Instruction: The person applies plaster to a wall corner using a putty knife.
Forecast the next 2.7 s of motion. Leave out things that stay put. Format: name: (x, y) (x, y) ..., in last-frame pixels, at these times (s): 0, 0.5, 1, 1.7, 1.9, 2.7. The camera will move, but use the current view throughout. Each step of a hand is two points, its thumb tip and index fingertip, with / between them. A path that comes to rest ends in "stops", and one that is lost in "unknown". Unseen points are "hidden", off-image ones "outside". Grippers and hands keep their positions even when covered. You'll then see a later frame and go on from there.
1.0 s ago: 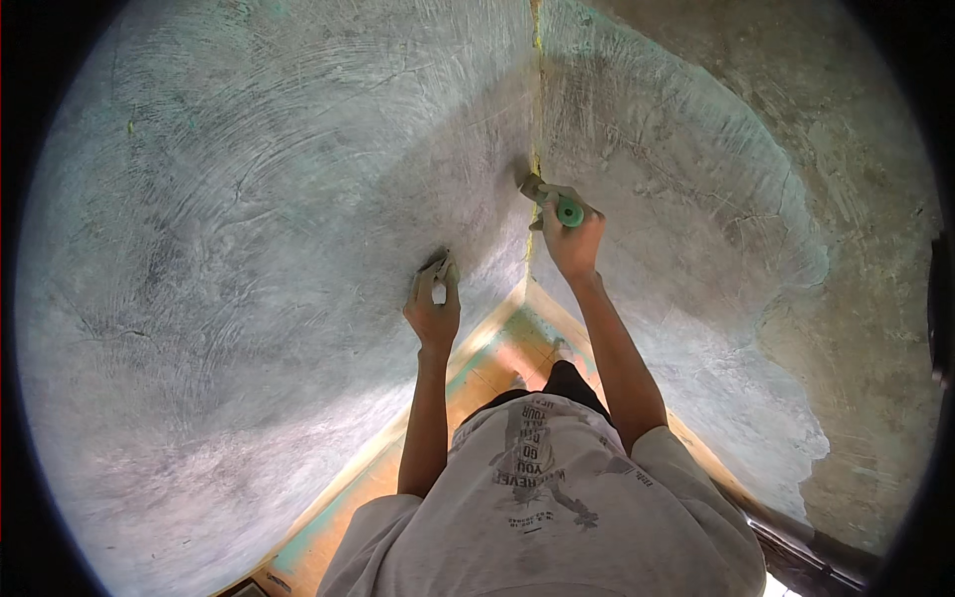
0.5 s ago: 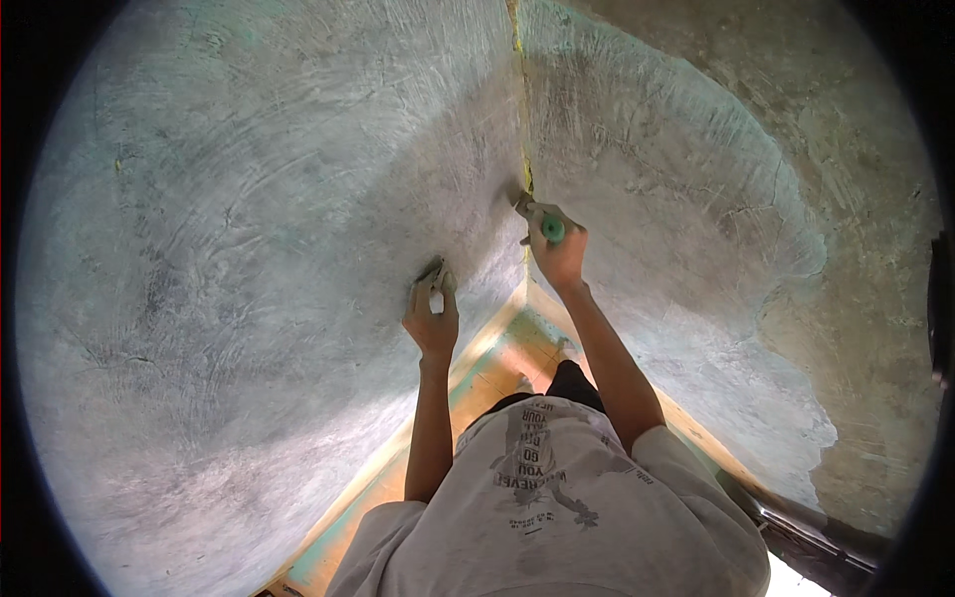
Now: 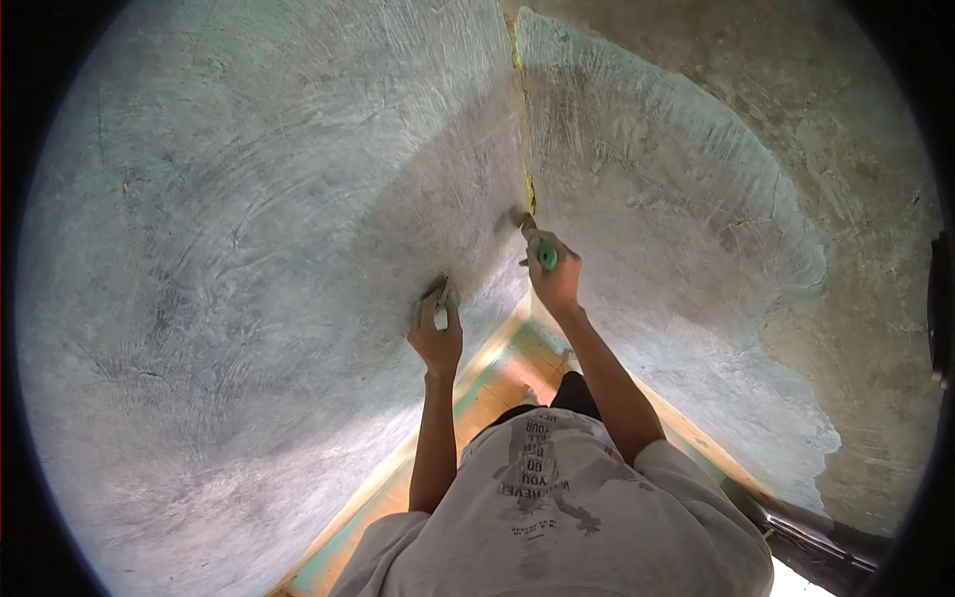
green-handled putty knife: (537, 242) (536, 246) (532, 249) (530, 260) stops
right hand: (533, 240)/(532, 238) (530, 245)/(531, 234) (524, 255)/(527, 240) (522, 263)/(525, 250) stops

